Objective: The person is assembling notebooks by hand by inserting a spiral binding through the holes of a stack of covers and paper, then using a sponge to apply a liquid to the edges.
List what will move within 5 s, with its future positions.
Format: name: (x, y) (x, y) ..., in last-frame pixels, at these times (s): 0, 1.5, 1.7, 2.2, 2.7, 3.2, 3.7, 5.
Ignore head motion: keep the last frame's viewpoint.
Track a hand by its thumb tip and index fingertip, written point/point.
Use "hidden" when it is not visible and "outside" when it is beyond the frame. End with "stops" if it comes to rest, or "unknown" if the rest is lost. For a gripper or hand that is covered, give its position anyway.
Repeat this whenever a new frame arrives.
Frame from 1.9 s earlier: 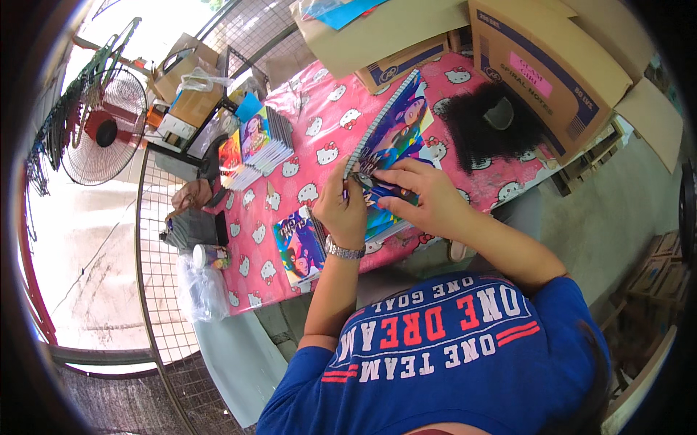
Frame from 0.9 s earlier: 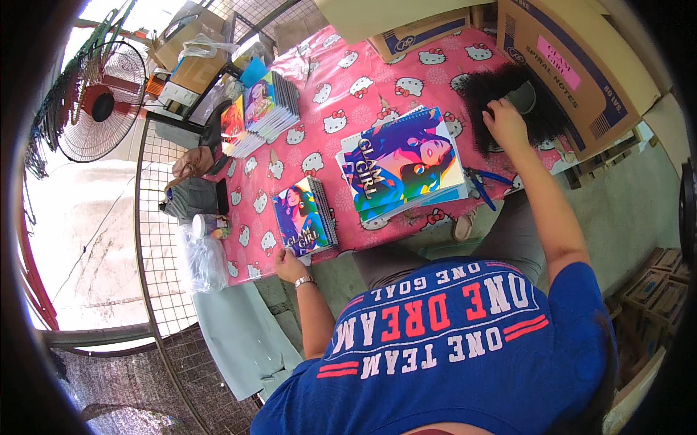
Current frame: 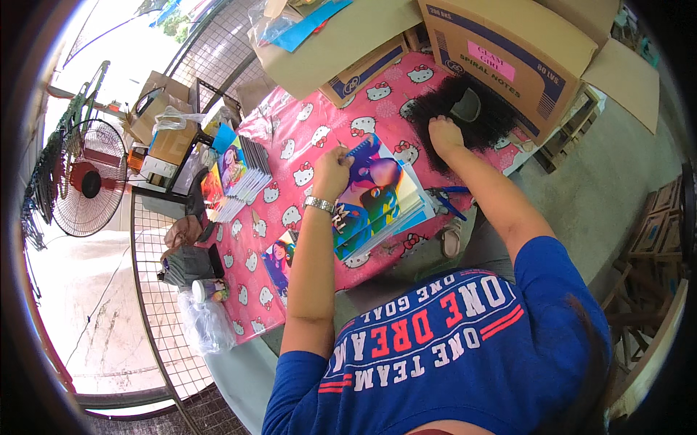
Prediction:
Glam Girl notebook: (367, 183) (342, 196) (344, 194) (344, 194) (345, 199) (339, 200) (338, 200) (353, 192)
dark green sponge pad: (466, 105) (466, 105) (466, 105) (466, 105) (463, 111) (367, 170) (380, 161) (348, 169)
black spiral coil: (427, 122) (397, 169) (402, 166) (396, 167) (408, 200) (402, 194) (398, 196) (387, 179)
left hand: (348, 159)/(345, 153) (368, 187)/(363, 170) (370, 187)/(366, 170) (370, 187)/(368, 168) (373, 192)/(368, 180) (366, 202)/(346, 189) (367, 205)/(345, 188) (354, 199)/(330, 181)
right hand: (434, 127)/(435, 124) (398, 176)/(392, 164) (402, 173)/(393, 158) (398, 177)/(388, 160) (463, 124)/(463, 104) (385, 185)/(362, 175) (396, 151)/(356, 162) (357, 170)/(342, 167)

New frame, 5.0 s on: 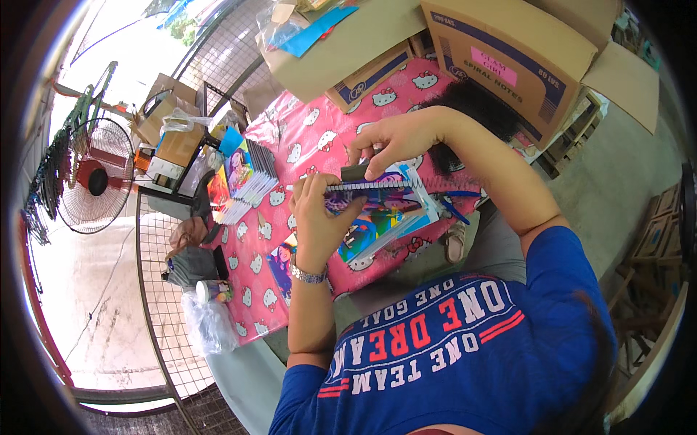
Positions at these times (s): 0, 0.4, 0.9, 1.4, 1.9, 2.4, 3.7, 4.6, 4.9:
Glam Girl notebook: (359, 196) (365, 194) (359, 197) (367, 193) (338, 183) (344, 172) (296, 267) (287, 267) (287, 267)
Glam Girl notebook: (376, 221) (376, 221) (376, 221) (376, 221) (376, 221) (376, 221) (376, 221) (363, 203) (358, 190)
blue-handled pliers: (451, 202) (451, 202) (451, 202) (451, 202) (444, 207) (342, 222) (451, 207) stops
dark green sponge pad: (355, 173) (339, 174) (318, 167) (420, 131) (469, 117) stops
black spiral coil: (392, 184) (385, 182) (369, 181) (361, 173) (346, 155) (343, 157) (312, 261) hidden hidden
black spiral coil: hidden hidden hidden hidden hidden hidden hidden (422, 120) (436, 130)
left hand: (360, 204)/(337, 185) (341, 203)/(326, 186) (324, 203)/(311, 190) (312, 202)/(306, 194) (313, 204)/(310, 198) (318, 209)/(315, 199) (293, 269)/(276, 259) (355, 179)/(351, 171) (337, 175)/(332, 167)
right hand: (364, 175)/(349, 171) (347, 173)/(342, 173) (333, 179)/(321, 177) (392, 136)/(395, 124) (449, 217)/(449, 192) (355, 237)/(344, 201) (431, 143)/(439, 139) (424, 115)/(426, 115) (438, 134)/(430, 126)

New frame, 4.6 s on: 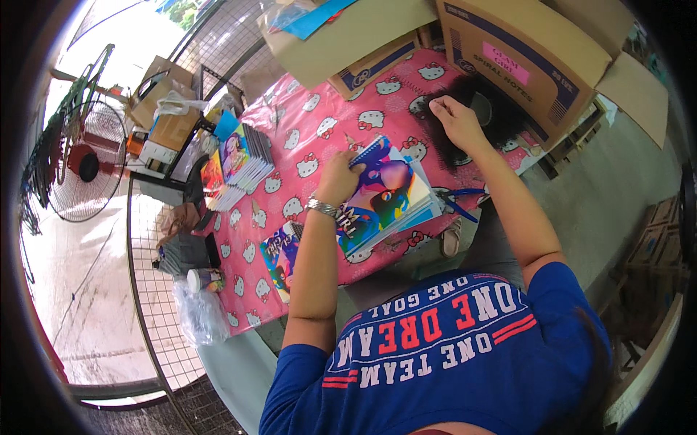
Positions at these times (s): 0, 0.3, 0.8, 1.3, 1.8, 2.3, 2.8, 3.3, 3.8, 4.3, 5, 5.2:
Glam Girl notebook: (372, 190) (371, 177) (360, 195) (362, 192) (369, 192) (361, 195) (356, 197) (355, 198) (353, 196) (367, 197) (375, 193) (376, 195)
dark green sponge pad: (481, 109) (481, 109) (481, 109) (481, 109) (481, 109) (477, 116) (420, 155) (387, 176) (378, 175) (354, 166) (352, 158) (341, 173)
black spiral coil: (432, 109) (445, 121) (399, 162) (403, 164) (408, 173) (421, 195) (418, 193) (412, 196) (406, 190) (396, 186) (394, 179) (380, 182)
left hand: (360, 165)/(355, 157) (341, 159)/(337, 151) (373, 182)/(375, 163) (374, 188)/(376, 173) (385, 189)/(392, 168) (394, 201)/(387, 189) (385, 203)/(363, 189) (386, 203)/(360, 183) (385, 204)/(354, 183) (358, 198)/(338, 182) (346, 198)/(334, 178) (334, 197)/(323, 181)
right hand: (436, 104)/(436, 104) (450, 125)/(441, 116) (405, 195)/(397, 156) (429, 165)/(405, 158) (421, 184)/(406, 158) (474, 131)/(471, 110) (421, 170)/(382, 170) (403, 179)/(381, 164) (390, 177)/(368, 169) (374, 173)/(359, 169) (368, 169)/(347, 164) (354, 171)/(342, 169)

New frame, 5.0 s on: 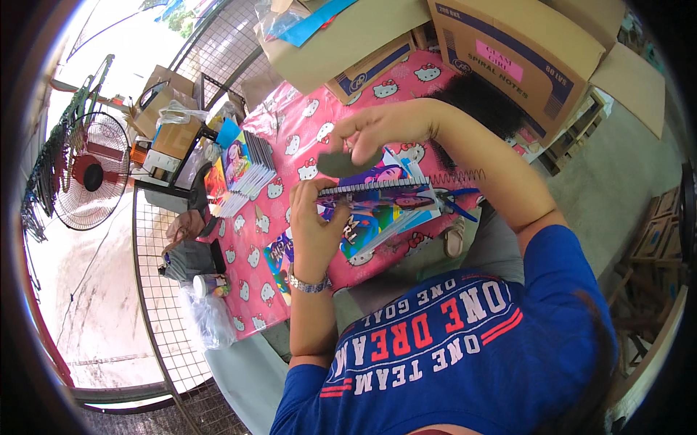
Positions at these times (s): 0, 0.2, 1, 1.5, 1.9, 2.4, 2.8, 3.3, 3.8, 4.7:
Glam Girl notebook: (368, 196) (370, 198) (362, 185) (350, 149) (350, 153) (359, 152) (305, 181) (275, 260) (284, 256) (284, 256)
Glam Girl notebook: (376, 222) (376, 222) (376, 222) (376, 222) (376, 222) (376, 222) (376, 222) (376, 222) (376, 222) (359, 170)
blue-handled pliers: (455, 200) (455, 200) (455, 200) (446, 200) (412, 185) (339, 208) (366, 195) (449, 200) (459, 200) (459, 200)
dark green sponge pad: (342, 163) (332, 178) (408, 106) (479, 111) stops
black spiral coil: (390, 182) (377, 185) (354, 162) (335, 133) (338, 138) (348, 141) (292, 164) (306, 258) (307, 256) hidden
left hand: (342, 202)/(329, 184) (330, 202)/(319, 186) (316, 197)/(309, 190) (309, 182)/(303, 175) (316, 186)/(311, 183) (322, 198)/(314, 182) (280, 230)/(276, 224) (281, 298)/(279, 299) (284, 296)/(280, 297) (324, 173)/(321, 164)
right hand: (360, 173)/(340, 169) (347, 176)/(336, 175) (415, 116)/(421, 106) (449, 213)/(449, 191) (415, 192)/(413, 165) (351, 215)/(339, 191) (377, 200)/(368, 175) (446, 178)/(451, 173) (437, 136)/(441, 132) (425, 145)/(407, 128)

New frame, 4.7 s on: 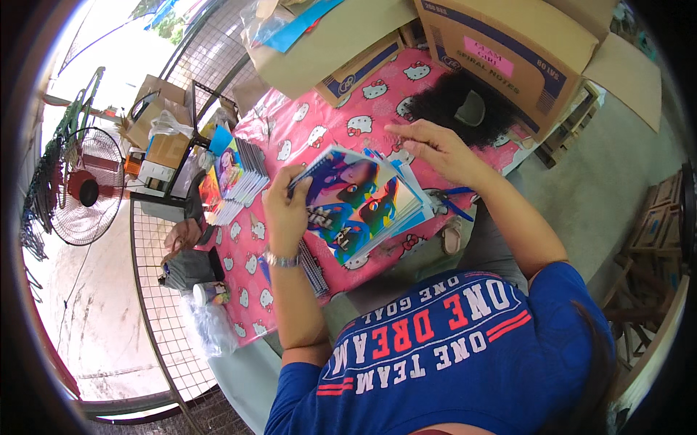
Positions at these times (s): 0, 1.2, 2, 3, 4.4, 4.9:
Glam Girl notebook: (338, 185) (328, 189) (335, 196) (327, 201) (346, 214) (342, 203)
dark green sponge pad: (470, 109) (470, 109) (460, 111) (360, 176) (330, 177) (309, 167)
black spiral coil: (401, 139) (390, 168) (427, 174) (403, 185) (378, 180) (362, 176)
left hand: (312, 182)/(308, 173) (359, 179)/(361, 160) (364, 189)/(348, 178) (370, 201)/(342, 182) (328, 198)/(315, 183) (315, 197)/(305, 185)
right hand: (412, 148)/(393, 132) (392, 175)/(377, 164) (450, 126)/(448, 103) (367, 170)/(350, 169) (336, 175)/(329, 172) (318, 161)/(308, 167)

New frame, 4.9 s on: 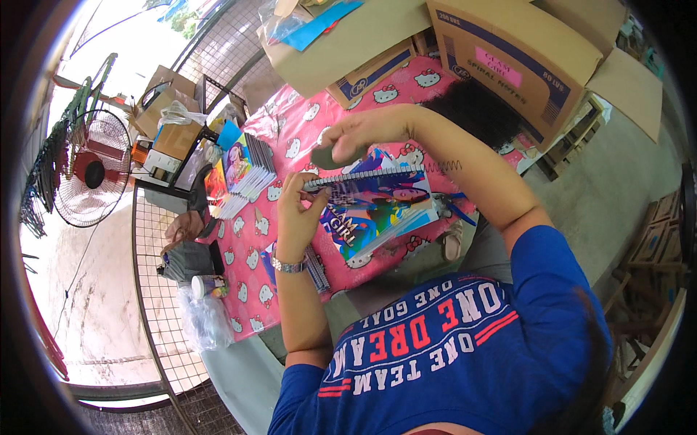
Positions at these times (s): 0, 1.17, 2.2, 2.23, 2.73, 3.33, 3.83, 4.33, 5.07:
Glam Girl notebook: (368, 186) (349, 168) (291, 218) (280, 230) (295, 259) (287, 267) (285, 266) (279, 259) (279, 259)
Glam Girl notebook: (375, 217) (375, 217) (375, 217) (375, 217) (375, 217) (375, 217) (375, 217) (370, 198) (363, 187)
blue-handled pliers: (453, 204) (459, 194) (427, 200) (435, 194) (456, 208) stops
dark green sponge pad: (330, 157) (479, 114) stops
black spiral coil: (376, 173) (357, 149) (294, 211) (280, 225) (314, 253) (305, 260) (302, 259) hidden hidden
black spiral coil: hidden hidden hidden hidden hidden hidden hidden (426, 115) (407, 161)
left hand: (328, 190)/(319, 177) (327, 190)/(324, 184) (251, 232)/(246, 222) (231, 240)/(226, 231) (286, 243)/(274, 233) (281, 263)/(268, 255) (278, 259)/(266, 252) (354, 174)/(351, 161) (346, 190)/(344, 179)
right hand: (337, 153)/(325, 160) (453, 206)/(454, 183) (421, 219)/(408, 191) (436, 210)/(424, 184) (445, 165)/(451, 160) (441, 137)/(440, 135) (435, 143)/(437, 133) (431, 120)/(427, 111) (406, 171)/(394, 161)

